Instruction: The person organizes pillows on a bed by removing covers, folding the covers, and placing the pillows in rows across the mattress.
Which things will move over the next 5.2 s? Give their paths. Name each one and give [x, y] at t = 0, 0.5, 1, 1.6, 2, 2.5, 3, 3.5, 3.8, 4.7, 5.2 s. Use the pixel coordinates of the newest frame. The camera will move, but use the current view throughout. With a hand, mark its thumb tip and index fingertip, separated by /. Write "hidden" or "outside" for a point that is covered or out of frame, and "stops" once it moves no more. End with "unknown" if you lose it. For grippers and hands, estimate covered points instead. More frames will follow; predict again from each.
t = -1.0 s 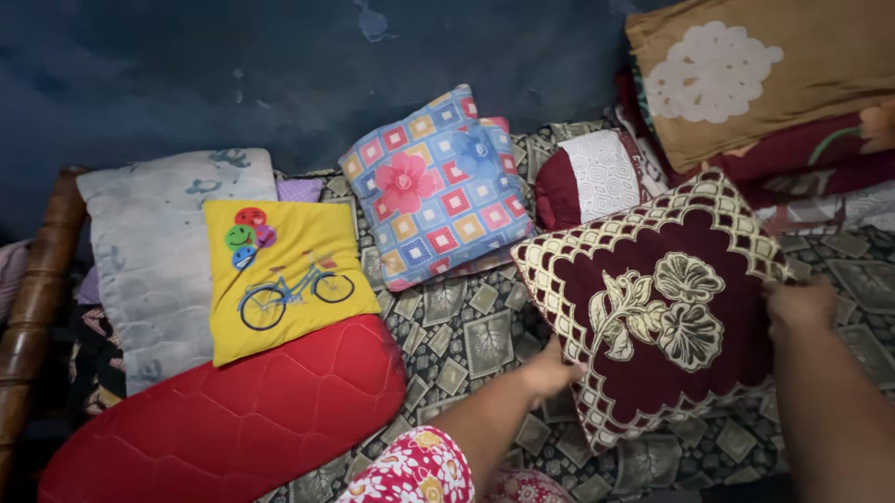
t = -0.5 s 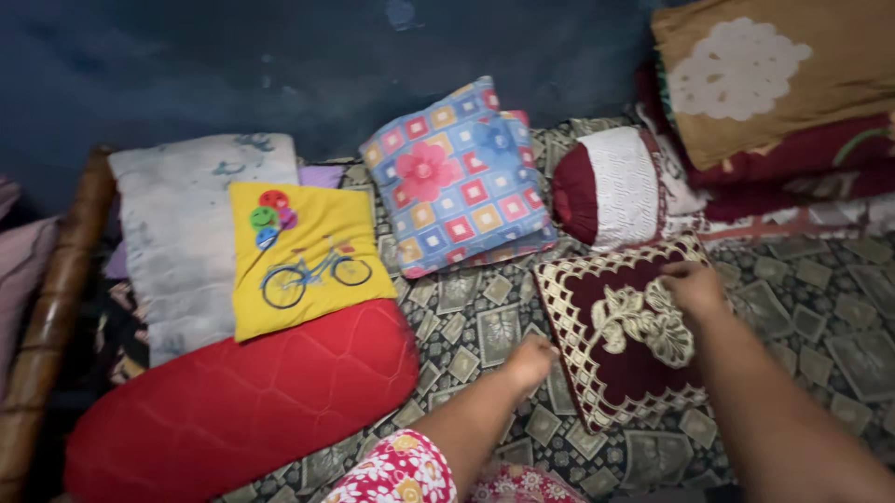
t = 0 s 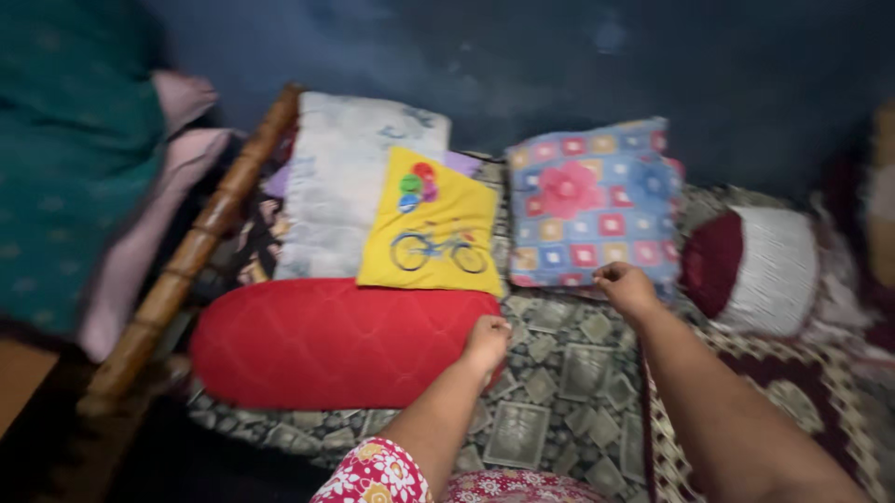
yellow bicycle-print cushion: [434, 228] [434, 228] [416, 237] [421, 244] [392, 233] [404, 272] [420, 259] [421, 249] stops
blue checkered flower pillow: [593, 207] [593, 207] [593, 207] [593, 207] [593, 207] [593, 207] [593, 207] [596, 214] [604, 200] [491, 227] [403, 307]
left hand: [511, 326]/[512, 332] [393, 315]/[396, 314] [297, 326]/[297, 324] [302, 330]/[295, 324] [331, 310]/[338, 315] [330, 338]/[339, 350] [387, 339]/[379, 320] [494, 316]/[500, 309] [491, 320]/[497, 315] [343, 242]/[364, 239] [321, 280]/[324, 288]
right hand: [594, 278]/[593, 276] [479, 268]/[482, 270] [418, 315]/[422, 296] [416, 317]/[425, 301] [397, 301]/[400, 291] [470, 318]/[483, 308] [599, 280]/[600, 293] [606, 269]/[602, 277] [611, 243]/[611, 243] [615, 185]/[579, 184] [475, 256]/[482, 255]

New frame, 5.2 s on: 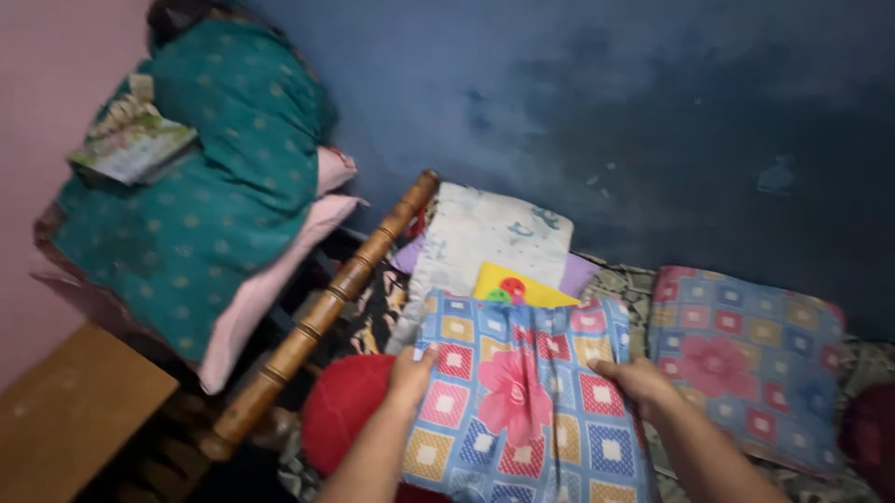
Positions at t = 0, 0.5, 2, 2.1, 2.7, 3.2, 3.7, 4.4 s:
blue checkered flower pillow: [524, 398] [478, 348] [501, 315] [528, 314] [551, 315] [561, 330] [553, 368] [508, 329]
white quilted pillow with blue print: [487, 249] [487, 249] [490, 225] [509, 228] [543, 232] [558, 239] [442, 329] [468, 305]
purple polka-dot pillow: [576, 274] [576, 274] [576, 274] [576, 274] [460, 270] [486, 223] [578, 227] [629, 306]
left hand: [433, 344]/[431, 352] [426, 372]/[421, 350] [458, 309]/[457, 312] [483, 314]/[486, 317] [443, 296]/[437, 301] [474, 257]/[472, 261] [520, 238]/[523, 249] [423, 314]/[422, 308]
right hand: [593, 358]/[595, 357] [493, 390]/[502, 357] [478, 339]/[495, 324] [494, 345]/[509, 345] [511, 333]/[534, 323] [524, 350]/[559, 341] [517, 366]/[550, 343] [520, 360]/[548, 347]

